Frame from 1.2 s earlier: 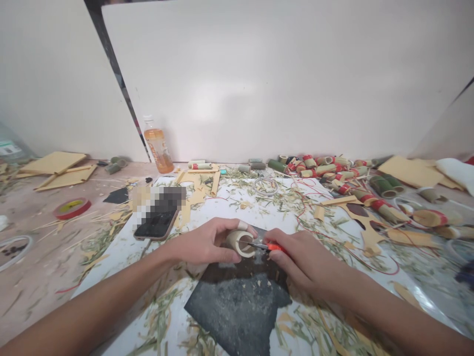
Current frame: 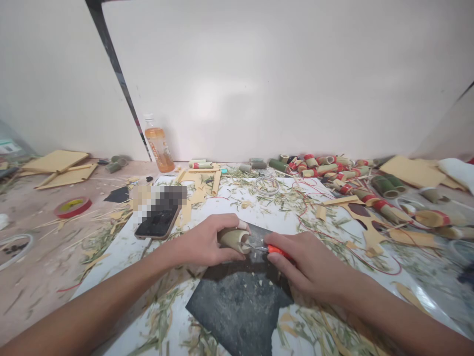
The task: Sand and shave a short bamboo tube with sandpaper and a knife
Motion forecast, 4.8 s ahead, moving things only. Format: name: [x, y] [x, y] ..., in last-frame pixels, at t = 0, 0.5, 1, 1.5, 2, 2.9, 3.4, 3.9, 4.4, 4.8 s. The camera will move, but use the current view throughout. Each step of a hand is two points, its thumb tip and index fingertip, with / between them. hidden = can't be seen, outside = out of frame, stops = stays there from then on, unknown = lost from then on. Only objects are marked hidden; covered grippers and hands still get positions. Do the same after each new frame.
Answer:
short bamboo tube: [234, 240] [231, 241] [231, 239] [233, 217] [236, 227] [237, 230] [236, 236] [238, 239] stops
orange utility knife: [271, 250] [272, 255] [267, 249] [263, 226] [266, 239] [267, 244] [267, 249] [268, 252] stops
left hand: [248, 260]/[246, 242] [239, 257]/[240, 245] [236, 252]/[240, 242] [243, 231]/[241, 220] [252, 246]/[240, 231] [240, 243]/[239, 238] [240, 246]/[239, 237] [247, 252]/[242, 242] [258, 269]/[235, 241] [258, 265]/[230, 244]
right hand: [268, 253]/[271, 260] [265, 263]/[264, 253] [263, 256]/[260, 242] [261, 234]/[263, 225] [263, 244]/[269, 241] [262, 251]/[260, 240] [263, 254]/[263, 247] [264, 257]/[267, 249] [264, 257]/[273, 256] [263, 260]/[274, 259]

